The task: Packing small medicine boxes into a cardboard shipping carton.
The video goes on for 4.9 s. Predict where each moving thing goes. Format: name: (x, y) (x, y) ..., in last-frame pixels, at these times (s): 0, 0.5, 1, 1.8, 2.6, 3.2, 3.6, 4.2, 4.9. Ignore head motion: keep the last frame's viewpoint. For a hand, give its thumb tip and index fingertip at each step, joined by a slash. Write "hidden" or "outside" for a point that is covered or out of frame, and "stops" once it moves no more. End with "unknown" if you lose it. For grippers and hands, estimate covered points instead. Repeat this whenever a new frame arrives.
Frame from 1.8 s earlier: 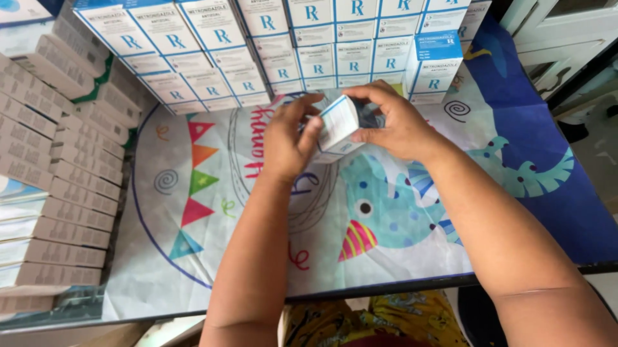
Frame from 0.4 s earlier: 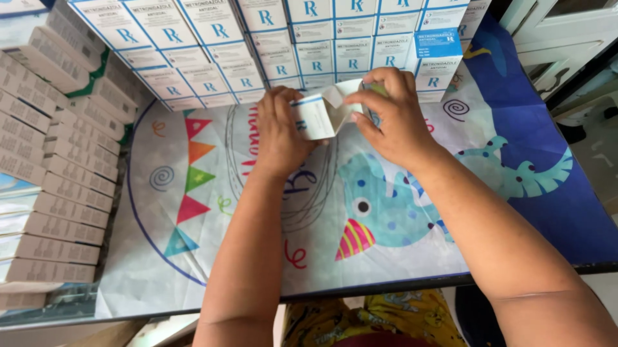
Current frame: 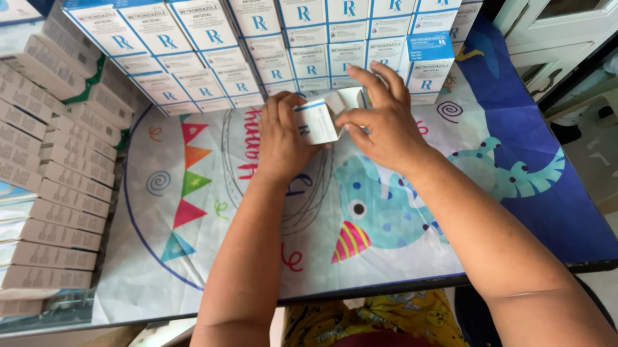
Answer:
blue and white medicine box: (319, 120) (335, 133) (339, 139) (331, 123) (301, 104) (303, 100) (302, 100) (304, 101) (309, 107)
clear plastic medicine bottle: hidden hidden hidden (363, 108) (364, 126) (347, 125) (345, 122) (348, 119) (336, 129)
left hand: (327, 140)/(300, 98) (332, 149)/(321, 109) (335, 150)/(329, 113) (339, 141)/(322, 101) (368, 159)/(341, 89) (348, 149)/(332, 90) (345, 149)/(327, 90) (345, 150)/(329, 89) (316, 130)/(291, 90)
right hand: (348, 126)/(340, 122) (356, 119)/(358, 104) (359, 139)/(358, 123) (359, 122)/(360, 103) (372, 91)/(370, 76) (350, 140)/(341, 71) (338, 153)/(340, 70) (343, 150)/(342, 68) (328, 155)/(329, 94)

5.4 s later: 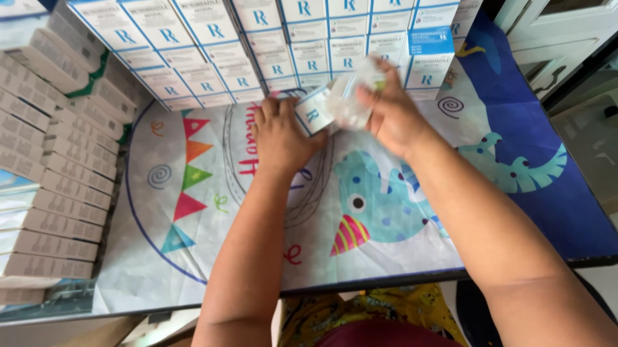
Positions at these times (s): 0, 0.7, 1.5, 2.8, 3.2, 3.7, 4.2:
blue and white medicine box: (313, 112) (325, 108) (321, 98) (348, 118) (348, 117) (348, 109) (391, 67)
clear plastic medicine bottle: (353, 96) (372, 71) (332, 76) hidden hidden hidden hidden
left hand: (323, 139)/(294, 102) (329, 127)/(303, 90) (347, 120)/(297, 95) (335, 118)/(312, 97) (337, 119)/(316, 85) (340, 125)/(319, 125) (339, 132)/(325, 132)
right hand: (357, 102)/(358, 62) (365, 86)/(421, 52) (350, 101)/(367, 62) (353, 99)/(355, 93) (351, 109)/(348, 103) (354, 127)/(350, 88) (346, 128)/(340, 117)

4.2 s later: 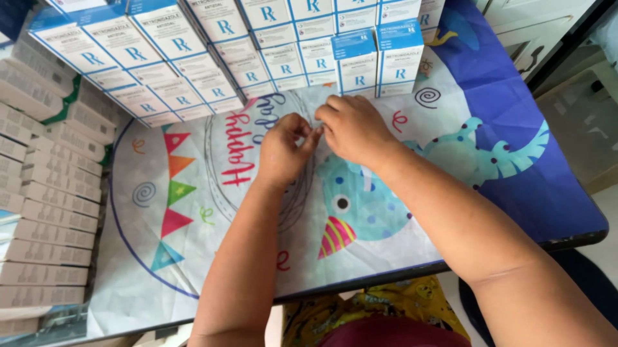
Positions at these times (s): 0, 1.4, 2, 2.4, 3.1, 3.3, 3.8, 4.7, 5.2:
blue and white medicine box: hidden outside outside outside (316, 128) (305, 137) (300, 132) (288, 131) (290, 132)
left hand: (319, 133)/(305, 134) outside outside outside (344, 160)/(305, 101) (322, 160)/(283, 101) (316, 147)/(288, 107) (303, 145)/(273, 106) (305, 140)/(277, 106)
right hand: (326, 128)/(319, 117) outside outside outside (332, 107)/(324, 109) (326, 119)/(316, 120) (315, 140)/(315, 93) (311, 136)/(295, 114) (311, 133)/(311, 116)

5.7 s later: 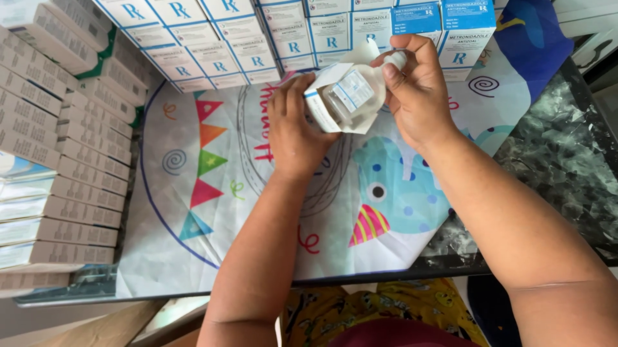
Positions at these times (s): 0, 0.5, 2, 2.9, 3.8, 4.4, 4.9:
blue and white medicine box: (330, 104) (329, 102) (355, 119) (357, 109) (379, 33) (362, 54) hidden
left hand: (339, 124)/(309, 76) (337, 118)/(309, 74) (360, 127)/(325, 93) (359, 137)/(319, 94) (341, 108)/(319, 86) (252, 124)/(228, 104) outside
right hand: (387, 66)/(397, 44) (379, 73)/(387, 55) (381, 82)/(381, 85) (358, 116)/(361, 74) (369, 87)/(340, 64) (261, 126)/(255, 116) outside

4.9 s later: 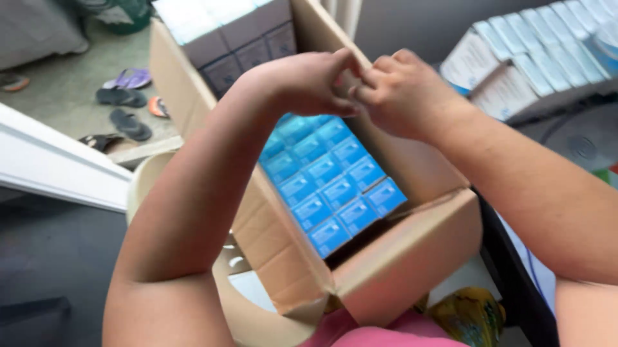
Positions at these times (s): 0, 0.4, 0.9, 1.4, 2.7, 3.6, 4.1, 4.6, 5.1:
blue and white medicine box: (230, 19) (215, 2) (229, 18) (275, 172) stops
blue and white medicine box: (188, 31) (175, 16) (183, 25) (235, 126) stops
blue and white medicine box: (270, 10) outside (269, 9) (316, 128) stops
blue and white medicine box: (222, 73) (222, 73) (222, 73) (222, 73) (222, 73) (222, 76) (209, 67) (216, 63) (224, 67)
blue and white medicine box: (253, 56) (253, 56) (253, 56) (253, 56) (253, 56) (232, 62) (231, 63) (240, 62) (241, 67)
blue and white medicine box: (281, 41) (281, 41) (281, 41) (281, 41) (281, 41) (266, 63) (267, 49) (277, 48) (267, 57)
left hand: (352, 116)/(351, 74) (233, 52)/(202, 38) (196, 28)/(156, 19) (262, 52)/(232, 14) (248, 88)/(242, 88) (221, 62)/(210, 62) (240, 90)/(230, 84) (249, 85)/(224, 50) (244, 87)/(229, 66)
right hand: (370, 98)/(363, 92) (276, 73)/(282, 17) outside (276, 60)/(278, 23) (257, 67)/(254, 50) (243, 36)/(246, 41) (246, 99)/(252, 42) (252, 97)/(259, 43) (258, 69)/(267, 33)

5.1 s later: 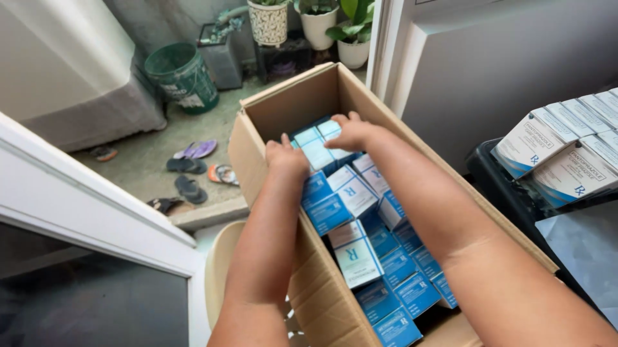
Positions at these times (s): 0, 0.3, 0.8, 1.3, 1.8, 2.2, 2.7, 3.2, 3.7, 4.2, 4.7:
blue and white medicine box: (354, 254) (354, 254) (354, 254) (354, 254) (354, 254) (354, 254) (408, 292) outside outside outside outside
blue and white medicine box: (295, 147) (300, 148) (308, 151) (317, 154) (355, 145) (386, 309) (380, 336) (380, 336) hidden hidden hidden
blue and white medicine box: (315, 148) (316, 138) (325, 147) (332, 137) (461, 213) (451, 317) (467, 346) (467, 346) hidden hidden hidden
left hand: (312, 164)/(299, 145) (325, 173)/(299, 138) (321, 178)/(297, 139) (326, 173)/(302, 133) (376, 121)/(329, 95) (392, 273)/(359, 250) (376, 331)/(429, 267) outside outside outside outside
right hand: (326, 147)/(333, 115) (319, 164)/(333, 104) (324, 168)/(324, 125) (334, 148)/(333, 106) (481, 223)/(451, 138) (470, 341)/(433, 279) outside outside outside outside unknown

